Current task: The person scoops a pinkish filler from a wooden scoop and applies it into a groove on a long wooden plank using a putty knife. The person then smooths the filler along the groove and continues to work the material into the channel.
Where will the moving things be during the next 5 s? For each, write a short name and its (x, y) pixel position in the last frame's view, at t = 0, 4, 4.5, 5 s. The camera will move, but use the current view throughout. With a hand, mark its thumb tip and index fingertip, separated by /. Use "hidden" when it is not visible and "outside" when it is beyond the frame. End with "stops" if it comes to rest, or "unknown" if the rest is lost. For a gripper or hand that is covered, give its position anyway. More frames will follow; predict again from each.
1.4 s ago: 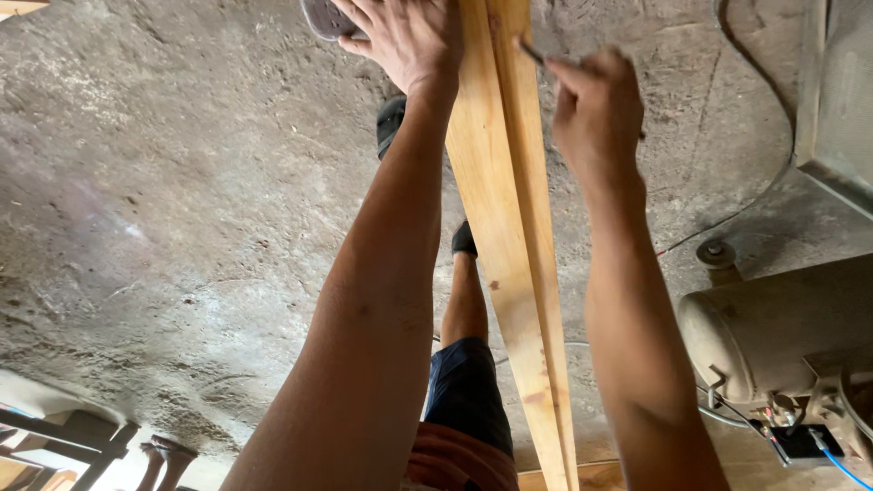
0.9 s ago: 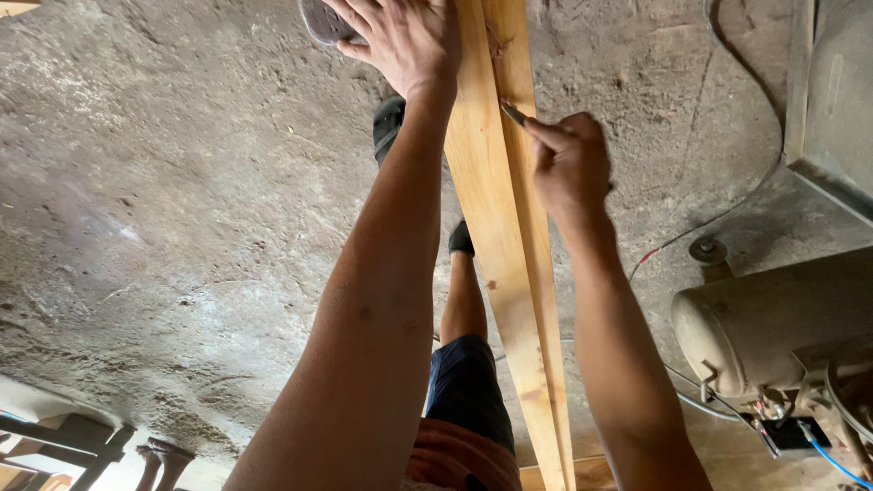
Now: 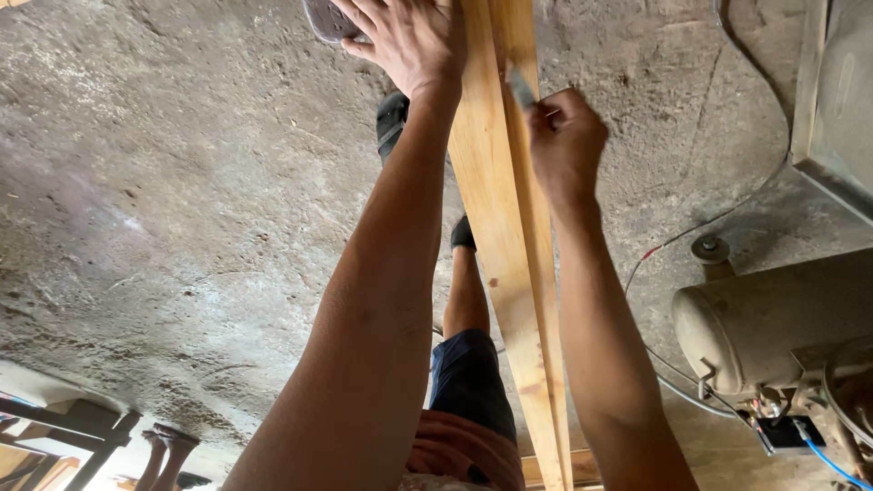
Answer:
putty knife with dark handle: (528, 101) (602, 222) (636, 217) (572, 160)
right hand: (531, 110)/(537, 116) (602, 228)/(609, 215) (631, 221)/(640, 205) (577, 172)/(575, 153)

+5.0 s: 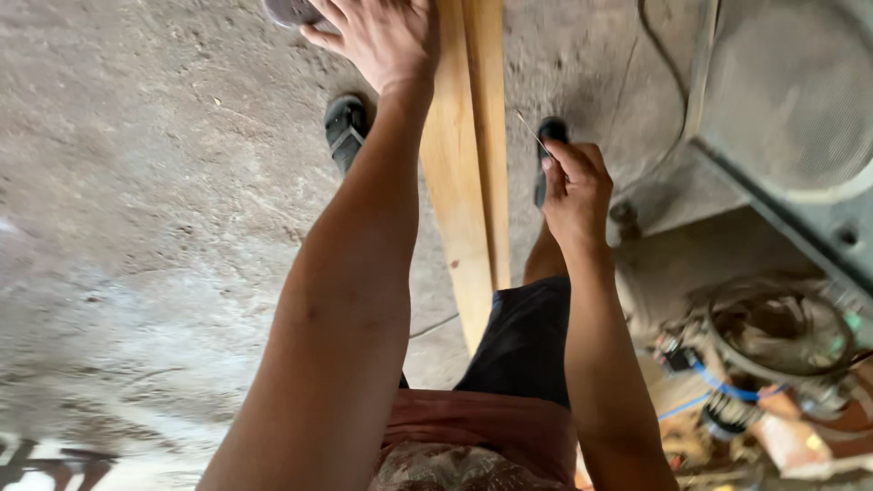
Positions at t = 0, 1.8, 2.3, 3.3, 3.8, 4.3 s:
putty knife with dark handle: (544, 147) (474, 132) hidden hidden outside (473, 7)
right hand: (548, 159)/(547, 141) (498, 138)/(468, 129) (487, 1)/outside outside (436, 1)/outside (478, 24)/(471, 7)

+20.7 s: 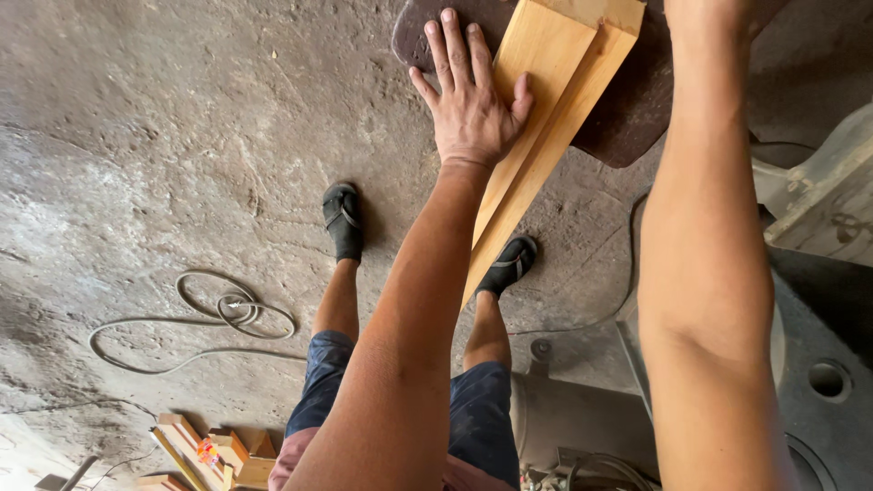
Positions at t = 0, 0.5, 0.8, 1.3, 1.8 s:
left hand: (523, 74)/(467, 23) (522, 72)/(468, 22) (528, 75)/(475, 24) (534, 58)/(483, 7) (533, 58)/(484, 10)

